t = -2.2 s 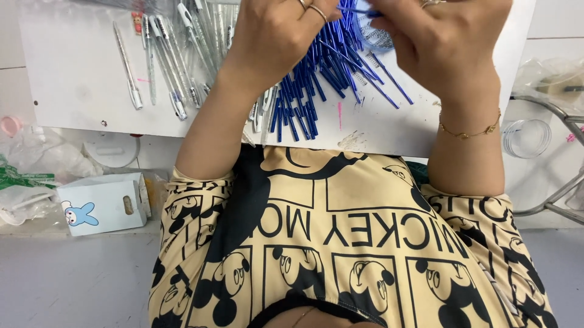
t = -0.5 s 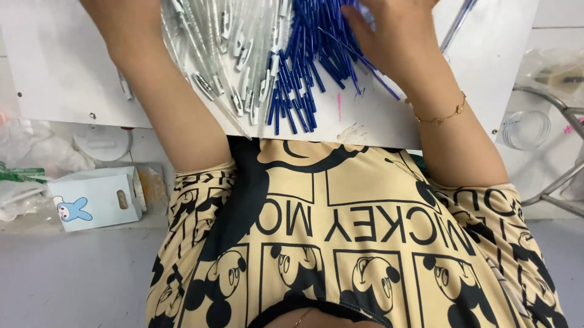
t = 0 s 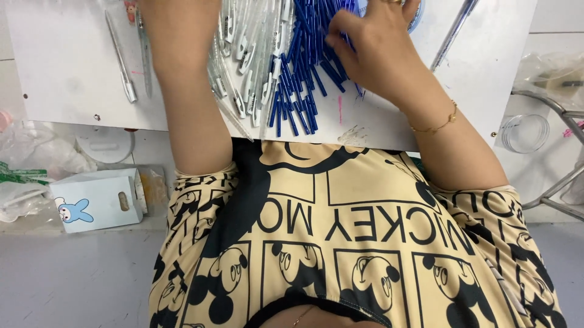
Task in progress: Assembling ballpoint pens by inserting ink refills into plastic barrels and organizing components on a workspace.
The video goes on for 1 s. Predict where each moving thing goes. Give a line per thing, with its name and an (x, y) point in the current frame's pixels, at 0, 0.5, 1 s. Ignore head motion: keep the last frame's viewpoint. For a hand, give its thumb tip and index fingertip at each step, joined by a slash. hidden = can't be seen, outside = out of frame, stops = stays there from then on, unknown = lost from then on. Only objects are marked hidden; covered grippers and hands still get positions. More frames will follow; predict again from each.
left hand: (328, 24)/(346, 11) (324, 17)/(346, 14) (350, 52)/(360, 56)
right hand: (338, 25)/(341, 27) (390, 18)/outside (398, 17)/outside

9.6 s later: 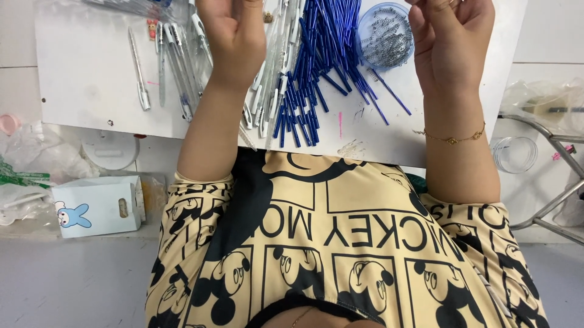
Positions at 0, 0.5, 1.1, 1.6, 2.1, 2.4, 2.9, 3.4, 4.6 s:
right hand: outside (405, 3)/outside (402, 12)/outside (386, 14)/outside (368, 20)/outside (328, 75)/(331, 57) (339, 83)/(339, 62) (357, 57)/(341, 63) (404, 18)/(375, 14)

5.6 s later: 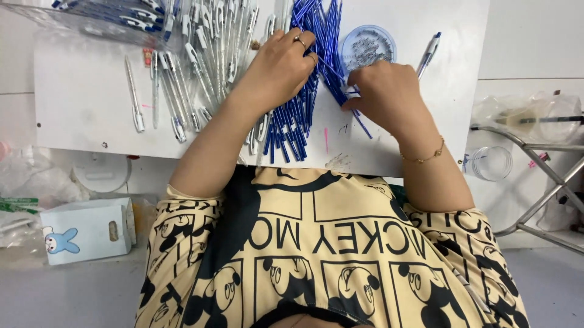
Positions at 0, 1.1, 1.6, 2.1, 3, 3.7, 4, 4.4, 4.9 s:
blue ink refill: hidden (347, 79) (357, 64) (354, 63) (378, 44) (374, 46) (377, 44) (375, 45) (371, 47)
left hand: (302, 67)/(309, 60) (330, 73)/(335, 51) (339, 63)/(333, 51) (332, 60)/(330, 54) (324, 50)/(314, 58) (321, 50)/(313, 62) (321, 47)/(313, 61) (321, 47)/(313, 60) (321, 48)/(317, 53)
right hand: (345, 106)/(355, 91) (331, 81)/(337, 80) (329, 67)/(334, 68) (326, 64)/(335, 66) (421, 20)/(354, 39) (411, 26)/(354, 43) (416, 23)/(359, 39) (410, 26)/(356, 40) (401, 29)/(352, 43)

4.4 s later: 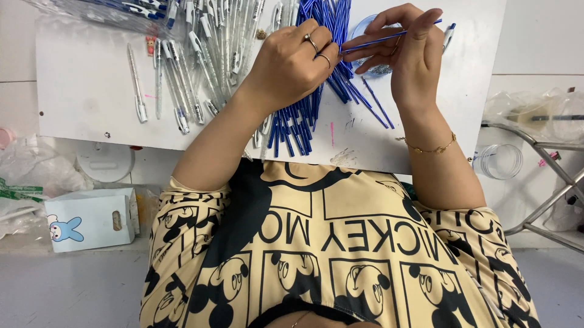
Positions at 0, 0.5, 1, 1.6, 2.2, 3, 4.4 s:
blue ink refill: (390, 37) (385, 39) (369, 46) (355, 51) (345, 31) (346, 33) (349, 35)
left hand: (332, 39)/(323, 52) (332, 40)/(328, 45) (334, 39)/(327, 49) (340, 40)/(327, 47) (328, 25)/(309, 37) (326, 31)/(313, 37) (329, 32)/(313, 43)
right hand: (431, 17)/(370, 31) (421, 20)/(365, 34) (401, 30)/(349, 39) (373, 37)/(333, 41) (339, 100)/(338, 83) (339, 95)/(363, 85) (352, 64)/(358, 58)

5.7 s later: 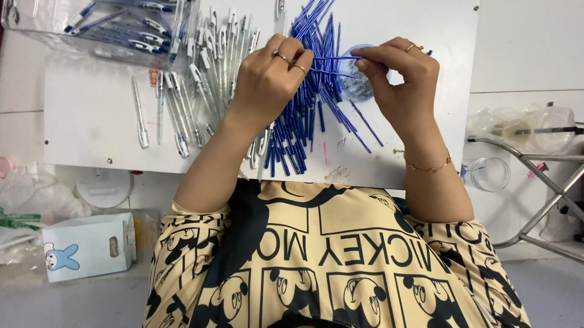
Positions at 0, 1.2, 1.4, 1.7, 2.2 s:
left hand: (299, 49)/(305, 50) (305, 43)/(307, 49) (303, 44)/(308, 51) (320, 47)/(337, 42) (283, 68)/(265, 50)
right hand: (359, 56)/(354, 53) (338, 59)/(350, 59) (342, 62)/(350, 60) (350, 67)/(356, 61) (377, 45)/(379, 41)

